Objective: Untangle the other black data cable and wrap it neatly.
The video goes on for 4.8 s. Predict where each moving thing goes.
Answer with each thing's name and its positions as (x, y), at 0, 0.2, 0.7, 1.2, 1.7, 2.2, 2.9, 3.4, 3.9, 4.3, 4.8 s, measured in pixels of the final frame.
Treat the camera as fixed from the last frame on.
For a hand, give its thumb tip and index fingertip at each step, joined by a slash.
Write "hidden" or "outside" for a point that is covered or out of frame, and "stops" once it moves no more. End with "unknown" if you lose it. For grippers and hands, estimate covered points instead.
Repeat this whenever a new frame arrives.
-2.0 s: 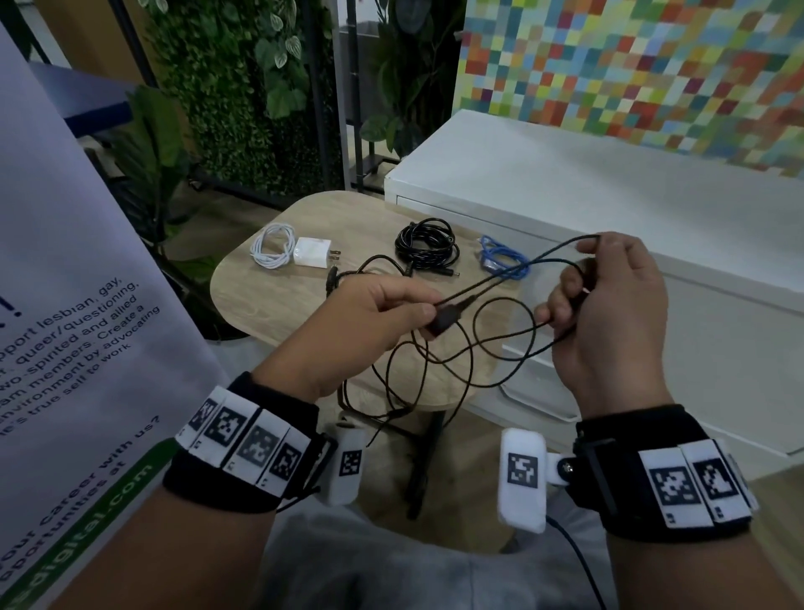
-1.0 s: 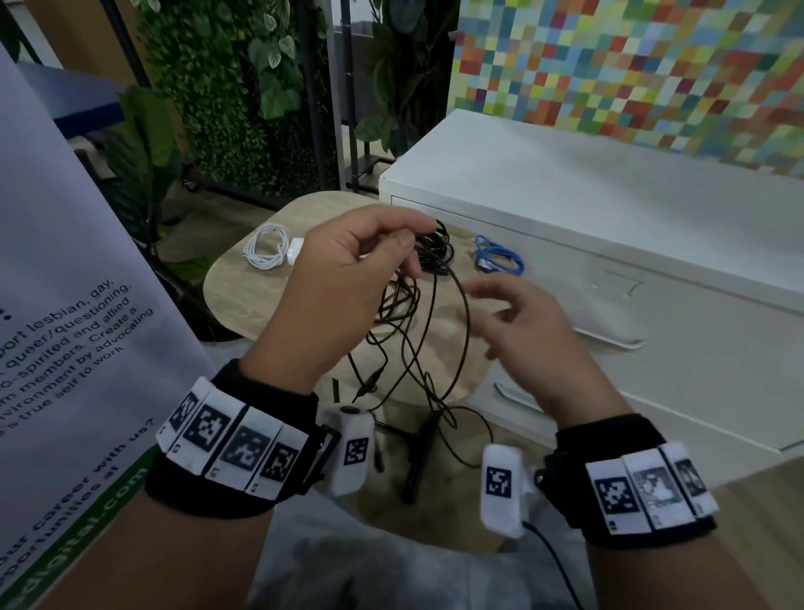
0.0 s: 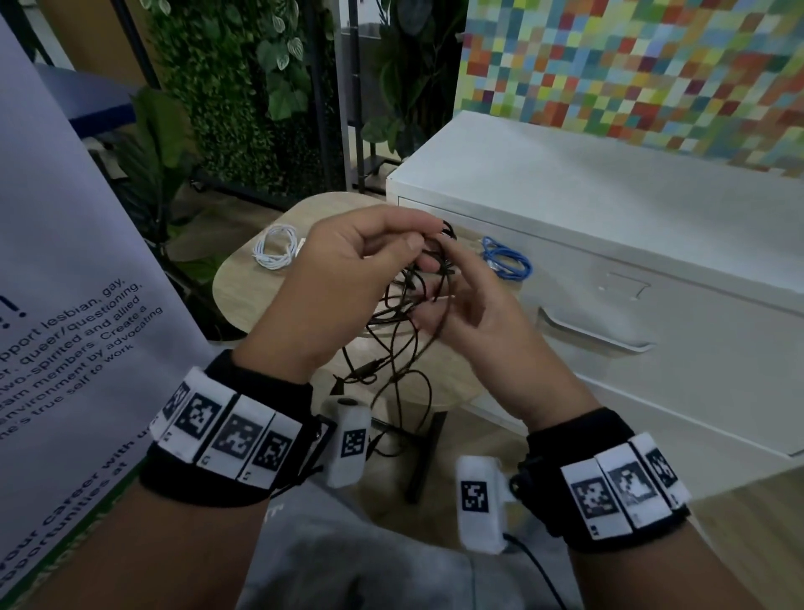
thin black cable with inline switch: (404, 333) (413, 339) (493, 320) (482, 327) (433, 362) (417, 333) (429, 336) (418, 360) (481, 389) (466, 356) (436, 336)
left hand: (405, 241)/(431, 232) (424, 253)/(440, 238) (418, 298)/(423, 304) (362, 248)/(372, 265) (451, 300)/(460, 311) (338, 199)/(322, 244) (290, 188)/(321, 221) (276, 189)/(295, 237) (500, 416)/(484, 354) (470, 325)/(463, 353) (439, 293)/(440, 310)
right hand: (412, 304)/(423, 239) (470, 275)/(429, 235) (541, 246)/(527, 233) (482, 308)/(475, 310) (455, 300)/(447, 304) (501, 298)/(502, 305) (544, 272)/(541, 277) (538, 266)/(505, 312) (555, 206)/(475, 273) (499, 231)/(484, 257) (458, 308)/(447, 294)

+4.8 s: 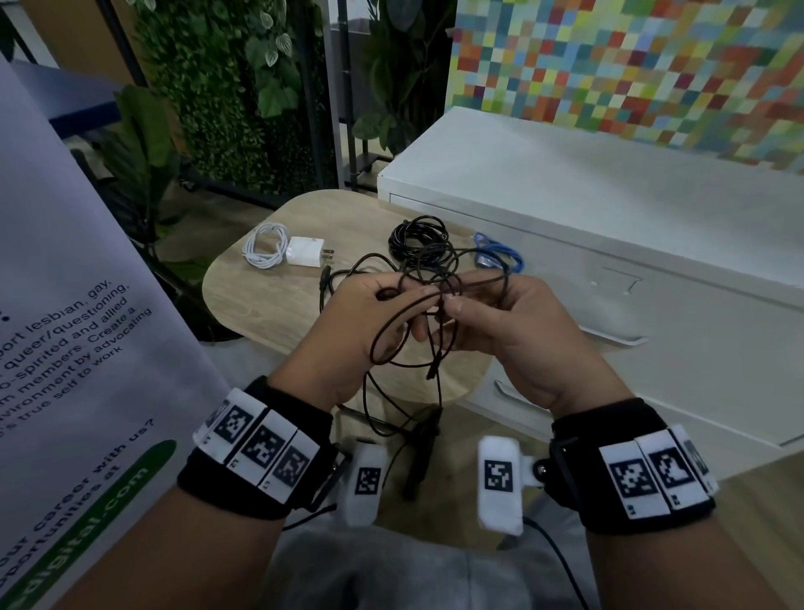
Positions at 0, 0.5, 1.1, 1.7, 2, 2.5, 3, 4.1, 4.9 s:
thin black cable with inline switch: (427, 333) (434, 338) (427, 332) (418, 342) (411, 340) (416, 320) (424, 354) (422, 366) (415, 365)
left hand: (430, 290)/(431, 307) (441, 309)/(427, 343) (422, 316)/(411, 342) (422, 286)/(410, 320) (421, 282)/(439, 312) (347, 222)/(373, 249) (406, 207)/(436, 246) (358, 290)/(366, 264) (403, 271)/(374, 313)
right hand: (449, 305)/(438, 291) (463, 290)/(465, 290) (547, 255)/(541, 256) (506, 288)/(505, 248) (464, 301)/(451, 275) (564, 269)/(568, 254) (428, 321)/(415, 311) (467, 312)/(461, 315) (462, 328)/(444, 308)

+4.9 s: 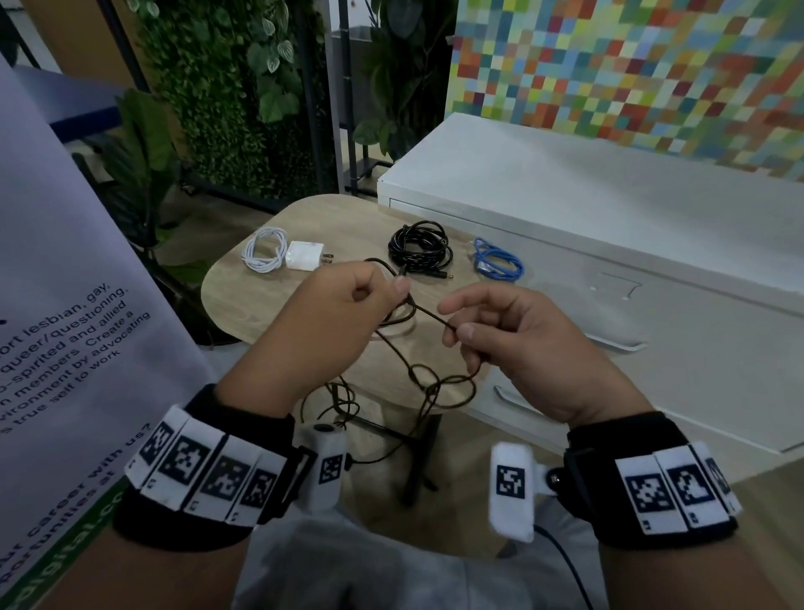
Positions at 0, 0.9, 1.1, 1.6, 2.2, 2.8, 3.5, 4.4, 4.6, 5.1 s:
thin black cable with inline switch: (415, 371) (434, 380) (427, 348) (425, 334) (413, 326) (414, 311) (436, 329) (446, 347) (449, 336) (442, 352)
left hand: (403, 276)/(373, 318) (442, 385)/(427, 389) (434, 340)/(419, 359) (414, 311)/(415, 337) (384, 305)/(376, 336) (366, 289)/(375, 315) (430, 295)/(436, 318) (445, 319)/(450, 326) (420, 297)/(429, 301) (442, 308)/(443, 328)
right hand: (462, 334)/(444, 314) (458, 296)/(454, 301) (468, 295)/(481, 274) (461, 291)/(463, 301) (587, 242)/(535, 215) (622, 238)/(594, 231) (465, 292)/(446, 294) (452, 315)/(462, 316) (457, 308)/(464, 314) (455, 315)/(468, 317)

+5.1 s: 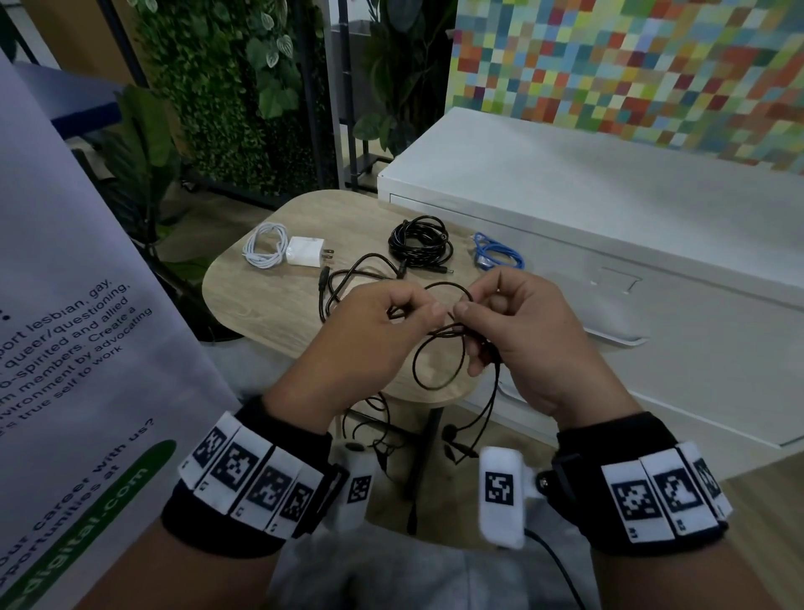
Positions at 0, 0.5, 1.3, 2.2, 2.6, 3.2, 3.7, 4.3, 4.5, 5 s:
thin black cable with inline switch: (442, 346) (434, 328) (433, 356) (417, 338) (424, 351) (430, 355) (413, 336) (427, 347) (423, 337) (437, 342)
left hand: (442, 301)/(443, 322) (384, 258)/(396, 277) (406, 277)/(433, 339) (374, 257)/(401, 278) (371, 266)/(399, 315) (436, 313)/(439, 312) (368, 251)/(396, 280) (383, 260)/(380, 280) (374, 292)/(365, 301) (449, 297)/(463, 283)
right hand: (455, 308)/(468, 311) (454, 308)/(463, 313) (456, 314)/(467, 322) (447, 327)/(457, 329) (457, 325)/(467, 324) (444, 334)/(454, 336) (461, 306)/(463, 330) (506, 293)/(503, 309) (547, 284)/(557, 309) (446, 319)/(431, 285)

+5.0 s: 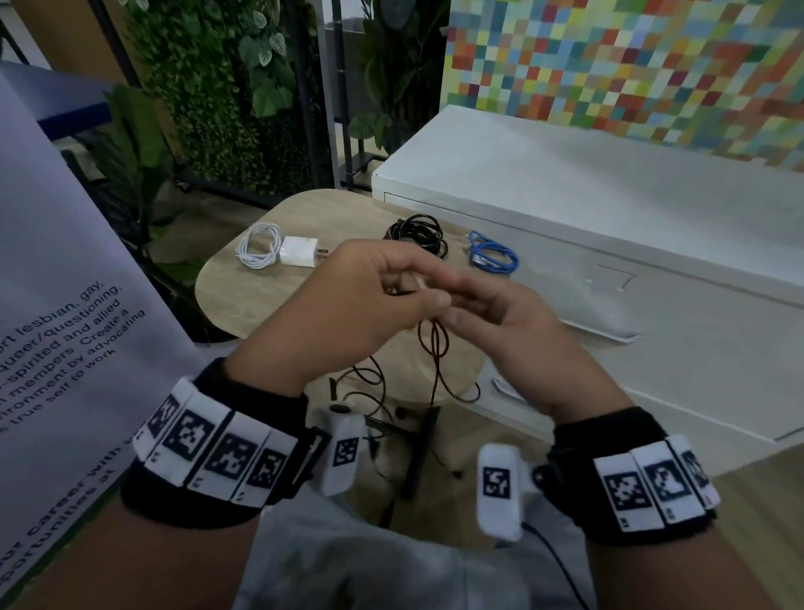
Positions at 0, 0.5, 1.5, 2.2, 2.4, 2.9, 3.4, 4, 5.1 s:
thin black cable with inline switch: (431, 342) (425, 331) (348, 330) (444, 283) (449, 284) (437, 345) (412, 346) (458, 326) (433, 347)
left hand: (442, 297)/(456, 282) (333, 283)/(351, 282) (308, 203)/(319, 231) (406, 318)/(414, 309) (356, 292)/(362, 289) (434, 264)/(447, 264) (418, 206)/(452, 249) (404, 315)/(398, 313) (407, 277)/(481, 250)
right hand: (440, 318)/(425, 284) (512, 297)/(517, 280) (524, 307)/(534, 309) (500, 264)/(496, 254) (556, 259)/(553, 274) (449, 267)/(426, 283) (414, 333)/(416, 256) (606, 241)/(600, 220) (476, 294)/(464, 315)

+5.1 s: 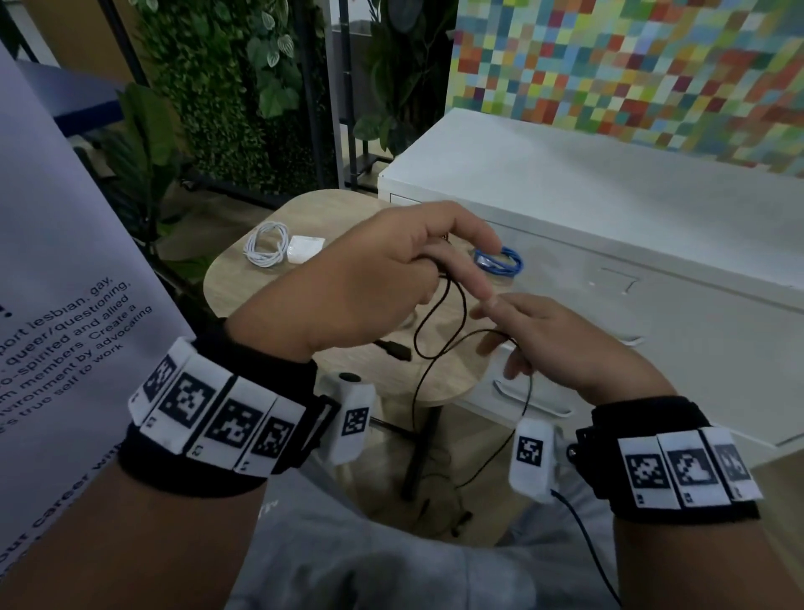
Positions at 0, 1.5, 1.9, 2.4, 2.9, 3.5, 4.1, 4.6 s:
thin black cable with inline switch: (440, 346) (457, 276) (428, 313) (441, 355) (439, 325) (413, 338) (439, 354) (437, 347)
left hand: (416, 276)/(489, 251) (373, 225)/(388, 239) (365, 219)/(388, 218) (437, 295)/(456, 307) (416, 283)/(427, 314) (405, 267)/(424, 244) (435, 295)/(458, 282) (427, 299)/(420, 342)
right hand: (482, 294)/(469, 315) (495, 277)/(466, 292) (442, 325)/(431, 339) (423, 338)/(431, 353) (486, 286)/(481, 290) (413, 342)/(409, 355) (420, 367)/(415, 376) (477, 302)/(477, 302)

